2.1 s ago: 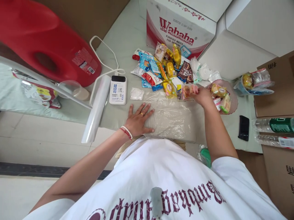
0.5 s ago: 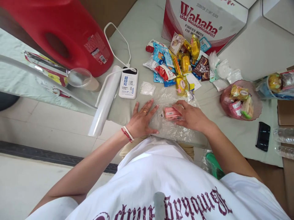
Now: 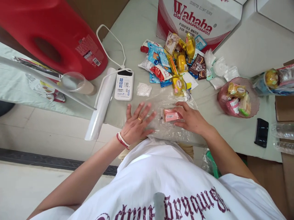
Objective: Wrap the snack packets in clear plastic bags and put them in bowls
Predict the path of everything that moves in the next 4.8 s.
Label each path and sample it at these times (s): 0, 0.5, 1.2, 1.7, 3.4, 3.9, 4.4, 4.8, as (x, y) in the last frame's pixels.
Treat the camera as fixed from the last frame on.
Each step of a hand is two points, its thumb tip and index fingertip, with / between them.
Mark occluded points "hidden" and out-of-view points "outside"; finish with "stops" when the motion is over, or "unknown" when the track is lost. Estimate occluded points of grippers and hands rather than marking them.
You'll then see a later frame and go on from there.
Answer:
pink snack packet: (172, 115) (173, 113) (173, 113) (173, 113) (167, 110) (205, 104) (236, 99) (231, 100)
clear plastic bag: (172, 119) (173, 120) (170, 109) (171, 111) (167, 109) (205, 103) (236, 97) (231, 98)
left hand: (152, 129)/(155, 113) (148, 131)/(150, 131) (146, 107)/(143, 102) (157, 105)/(142, 91) (164, 110)/(162, 102) (161, 115)/(156, 107) (144, 118)/(139, 113) (143, 118)/(145, 116)
right hand: (176, 123)/(173, 111) (192, 137)/(188, 137) (184, 97)/(179, 93) (171, 94)/(170, 95) (165, 113)/(168, 108) unknown

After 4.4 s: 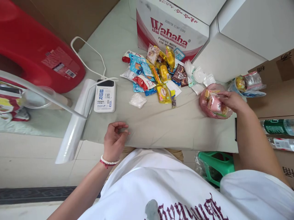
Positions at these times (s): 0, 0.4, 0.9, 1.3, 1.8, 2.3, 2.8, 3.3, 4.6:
clear plastic bag: (138, 101) (138, 101) (146, 106) (154, 123) (151, 122) (151, 116) (154, 127) (153, 126) (146, 118)
left hand: (129, 130)/(123, 125) (128, 130)/(129, 128) (144, 107)/(144, 106) (148, 123)/(154, 123) (146, 125)/(152, 124) (139, 118)/(137, 121) (153, 125)/(152, 126) (154, 126)/(152, 126) (131, 119)/(127, 122)
right hand: (218, 98)/(218, 95) (215, 101)/(211, 97) (190, 112)/(187, 110) (158, 122)/(156, 123) (155, 123)/(154, 124) (164, 123)/(164, 124) (157, 125)/(156, 125) (154, 123)/(152, 123) (155, 121)/(154, 121)

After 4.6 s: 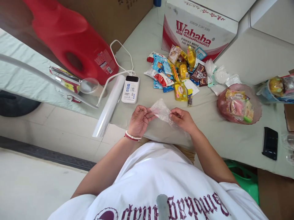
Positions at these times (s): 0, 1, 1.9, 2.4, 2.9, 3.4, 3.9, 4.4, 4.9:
clear plastic bag: (162, 111) (167, 125) (167, 122) (168, 123) (164, 128) (164, 127) stops
left hand: (150, 110)/(145, 112) (166, 116)/(167, 117) (160, 116)/(160, 117) (159, 112)/(159, 113) (161, 115)/(159, 116) (156, 113)/(158, 116) (159, 113)/(158, 116) (160, 111)/(161, 115) (160, 112)/(161, 115)
right hand: (169, 115)/(169, 116) (170, 118)/(168, 115) (172, 109)/(173, 111) (178, 109)/(178, 108) (161, 118)/(161, 115) (161, 115)/(162, 117) (159, 119)/(161, 115) (160, 119)/(162, 114) (161, 117)/(160, 113)

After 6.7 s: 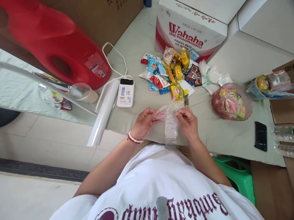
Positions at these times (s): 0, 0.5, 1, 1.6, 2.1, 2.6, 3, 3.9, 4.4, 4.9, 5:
clear plastic bag: (171, 121) (172, 121) (170, 125) (170, 114) (179, 107) (194, 99) (194, 90) (183, 105) (179, 110) (184, 115) (184, 115)
left hand: (157, 115)/(154, 116) (152, 107)/(147, 111) (169, 115)/(170, 122) (151, 101)/(149, 106) (164, 103)/(159, 111) (168, 108)/(166, 111) (176, 100)/(169, 103) (155, 106)/(148, 109) (150, 118)/(147, 108) (158, 126)/(163, 113) (154, 128)/(160, 115)
right hand: (176, 113)/(177, 115) (181, 110)/(181, 113) (177, 119)/(177, 114) (194, 107)/(196, 110) (195, 105)/(197, 107) (195, 113)/(192, 116) (190, 108)/(189, 110) (200, 115)/(201, 117) (195, 120)/(198, 124) (199, 131)/(201, 135) (204, 130)/(205, 132)

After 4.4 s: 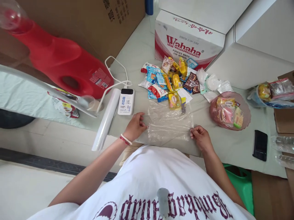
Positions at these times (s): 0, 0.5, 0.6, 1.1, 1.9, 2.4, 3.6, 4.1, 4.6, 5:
clear plastic bag: (170, 125) (177, 127) (176, 128) (163, 126) (163, 126) (163, 126) (163, 126) (163, 126) (163, 126) (166, 128)
yellow cake packet: (174, 100) (174, 100) (174, 100) (173, 97) (164, 123) (165, 126) (168, 124) stops
small dark snack stick with yellow tip: (183, 105) (183, 105) (183, 105) (183, 105) (183, 105) (183, 105) (186, 101) (202, 95) (162, 118) (167, 115)
left hand: (147, 125)/(145, 115) (155, 132)/(161, 120) (152, 134)/(158, 121) (148, 134)/(161, 125) (139, 138)/(146, 121) (148, 122)/(149, 110) (154, 130)/(161, 121) (153, 130)/(155, 117) (151, 128)/(154, 116) (141, 142)/(153, 134)
right hand: (191, 129)/(194, 132) (194, 140)/(197, 143) (199, 138)/(201, 140) (172, 99)/(177, 96) (168, 128)/(164, 121) (170, 129)/(166, 125) (184, 104)/(188, 105) (198, 100)/(200, 97) (163, 129)/(163, 116) (178, 147)/(173, 140)

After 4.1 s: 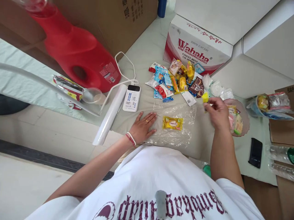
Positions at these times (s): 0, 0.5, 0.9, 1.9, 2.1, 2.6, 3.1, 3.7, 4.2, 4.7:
clear plastic bag: (172, 125) (172, 125) (174, 127) (176, 118) (178, 115) (175, 117) (172, 121) (181, 123) (181, 123) (171, 118)
yellow cake packet: (173, 123) (173, 123) (173, 123) (173, 123) (173, 123) (175, 124) (170, 125) (176, 126) (178, 126) (170, 121)
small dark snack stick with yellow tip: (206, 99) (165, 119) (170, 116) (170, 116) (170, 116) (170, 116) (170, 118) (171, 118) (170, 118) (167, 117)
left hand: (155, 129)/(158, 117) (154, 127)/(158, 116) (143, 141)/(156, 133) (156, 110)/(154, 112) (151, 108)/(152, 105) (169, 128)/(171, 125) (150, 122)/(154, 119) (177, 129)/(178, 126) (174, 131)/(178, 125) (170, 134)/(175, 131)
right hand: (203, 103)/(205, 101) (166, 129)/(167, 116) (180, 148)/(175, 141) (191, 122)/(190, 123) (194, 111)/(192, 109) (176, 109)/(175, 108) (177, 131)/(167, 125) (175, 132)/(170, 131) (190, 128)/(190, 126) (172, 116)/(170, 117)

